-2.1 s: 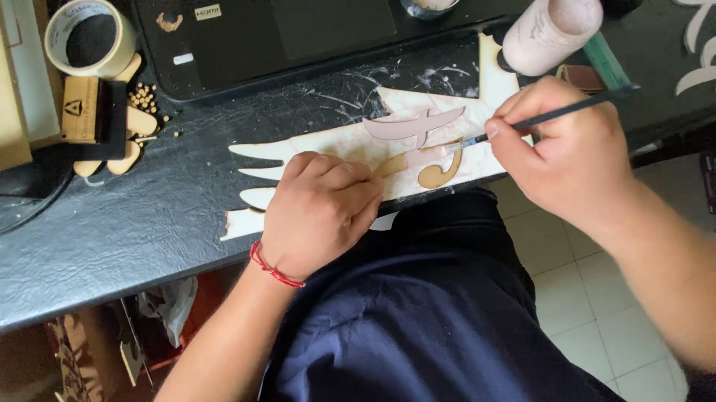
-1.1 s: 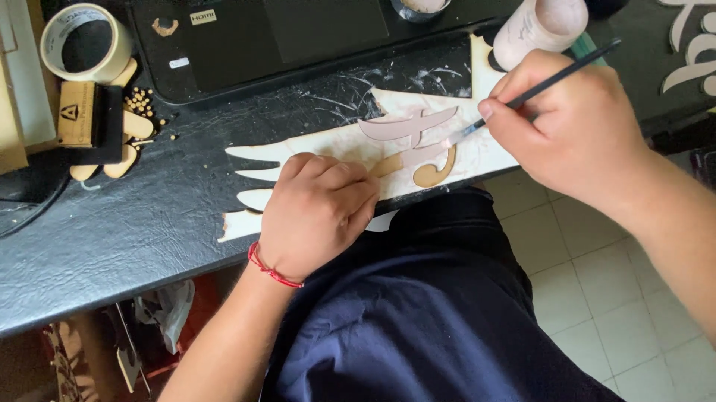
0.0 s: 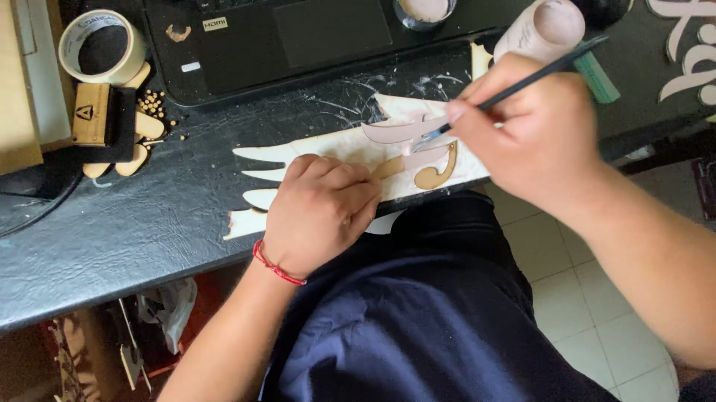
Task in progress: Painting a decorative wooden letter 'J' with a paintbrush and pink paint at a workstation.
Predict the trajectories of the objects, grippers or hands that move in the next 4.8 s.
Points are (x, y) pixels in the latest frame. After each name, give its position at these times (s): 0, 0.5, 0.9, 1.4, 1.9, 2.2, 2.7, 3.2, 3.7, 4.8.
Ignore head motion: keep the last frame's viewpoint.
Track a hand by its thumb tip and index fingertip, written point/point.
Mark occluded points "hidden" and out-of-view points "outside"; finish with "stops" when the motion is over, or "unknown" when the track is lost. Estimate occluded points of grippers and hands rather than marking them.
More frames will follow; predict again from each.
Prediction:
black-handled paintbrush: (506, 93) (517, 93) (531, 101) (561, 115) (512, 206) (527, 211) (514, 215) (521, 222) (496, 229) (487, 213)
right hand: (451, 101)/(465, 105) (467, 109)/(484, 111) (492, 108)/(505, 110) (527, 103)/(539, 115) (480, 197)/(497, 196) (493, 209)/(511, 207) (482, 210)/(495, 205) (505, 213)/(505, 216) (492, 290)/(481, 231) (516, 241)/(480, 209)

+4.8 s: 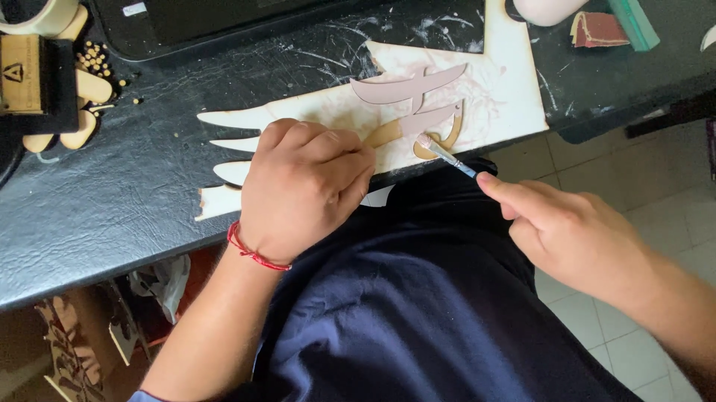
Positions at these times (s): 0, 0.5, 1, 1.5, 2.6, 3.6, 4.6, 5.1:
black-handled paintbrush: (494, 185) (516, 175) (501, 190) (506, 194) (501, 205) (508, 196) (543, 192) (685, 31)
left hand: (369, 161)/(370, 163) (368, 164)/(370, 165) (369, 161)/(370, 163) (373, 162)/(372, 162) (372, 160)/(371, 161) (373, 162)/(371, 161) (379, 173)/(378, 173) (371, 164)/(370, 162)
right hand: (525, 217)/(487, 181) (541, 204)/(514, 166) (519, 212)/(495, 175) (515, 216)/(496, 179) (507, 219)/(491, 190) (517, 208)/(500, 182) (570, 213)/(545, 177) (619, 157)/(618, 170)

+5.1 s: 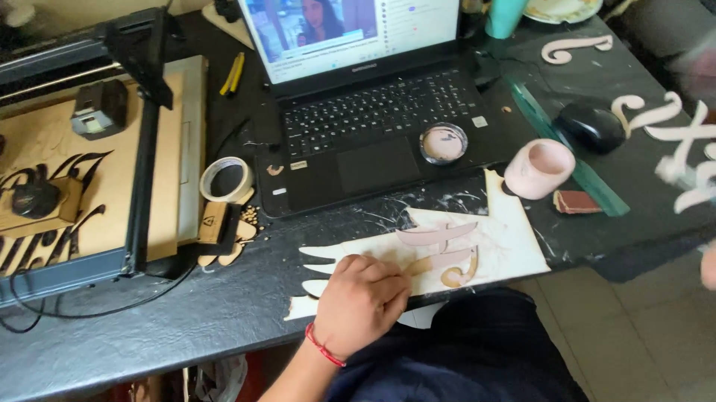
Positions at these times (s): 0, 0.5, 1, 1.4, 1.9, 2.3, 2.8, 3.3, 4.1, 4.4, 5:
black-handled paintbrush: (696, 188) (688, 167) (670, 122) (615, 137) (707, 136) (582, 266) (556, 289) (549, 283) (545, 279) (542, 282) (543, 268)
left hand: (410, 287)/(410, 286) (413, 282)/(415, 275) (415, 281)/(417, 274) (407, 281)/(415, 279) (413, 281)/(416, 276) (416, 278)/(418, 272) (414, 284)/(415, 277) (412, 283)/(411, 280) stops

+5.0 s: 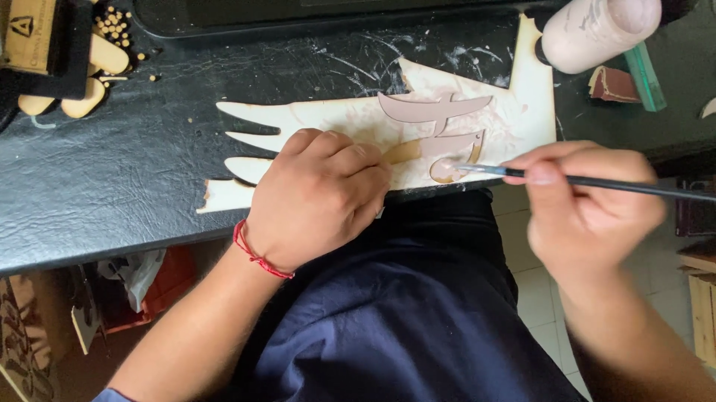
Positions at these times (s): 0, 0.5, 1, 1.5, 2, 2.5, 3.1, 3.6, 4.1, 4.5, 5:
black-handled paintbrush: (582, 181) (580, 198) (591, 191) (592, 193) (601, 170) (595, 155) (604, 141) (600, 147) (612, 125) (634, 139) (641, 144)
right hand: (538, 160)/(538, 176) (515, 173)/(532, 180) (545, 173)/(559, 181) (545, 178)/(555, 187) (528, 162)/(545, 166) (522, 147)/(528, 158) (541, 127)/(540, 150) (534, 137)/(544, 152) (526, 123)/(541, 131) (552, 132)/(557, 149) (572, 126)/(598, 136)

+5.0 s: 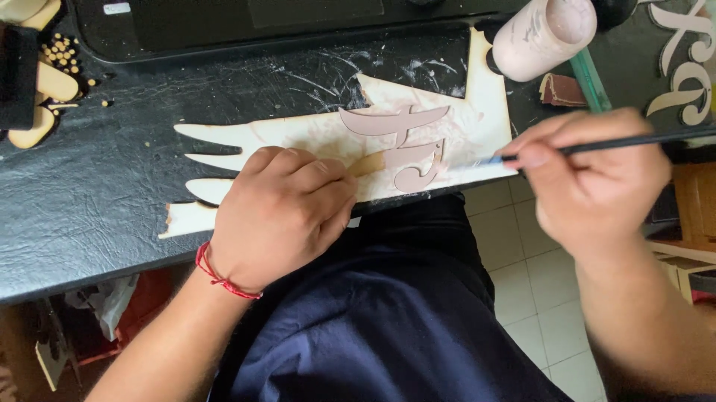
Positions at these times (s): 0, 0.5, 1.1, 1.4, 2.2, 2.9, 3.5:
black-handled paintbrush: (580, 148) (571, 149) (574, 123) (543, 200) (547, 196) outside (513, 122)
left hand: (353, 197)/(352, 188) (353, 196)/(351, 188) (352, 199)/(351, 188) (351, 199)/(350, 188) (352, 199)/(350, 190) (353, 222)/(335, 220) (338, 217)/(341, 180)
right hand: (519, 134)/(543, 142) (504, 137)/(527, 147) (510, 107)/(519, 125) (487, 167)/(502, 179) (501, 174)/(522, 177) outside (477, 119)/(498, 119)

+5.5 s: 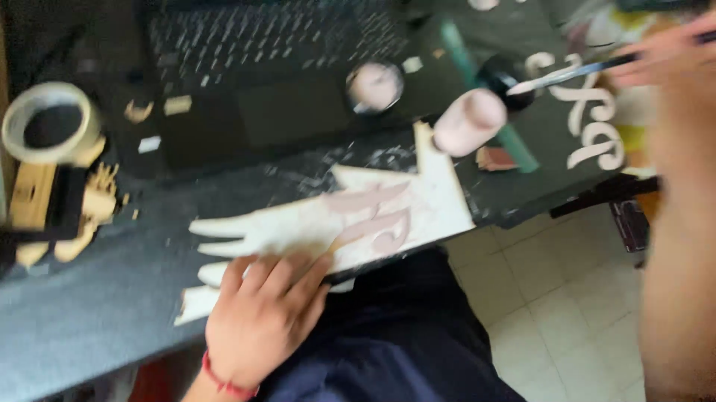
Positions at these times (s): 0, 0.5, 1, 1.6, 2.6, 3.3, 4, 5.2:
black-handled paintbrush: (621, 60) (524, 103) (510, 106) (496, 184) (450, 210) (414, 272) (416, 274) (427, 254)
left hand: (329, 287)/(328, 257) (332, 284)/(332, 254) (332, 287)/(330, 255) (333, 281)/(331, 255) (331, 283)/(329, 254) (320, 304)/(299, 309) (318, 311)/(290, 325) (322, 308)/(294, 322)
right hand: (633, 41)/(630, 50) (501, 105)/(524, 102) (492, 105)/(515, 104) (515, 174)/(524, 165) (418, 202)/(429, 209) (382, 265)/(396, 261) (381, 260)/(396, 258) (395, 245)/(411, 246)

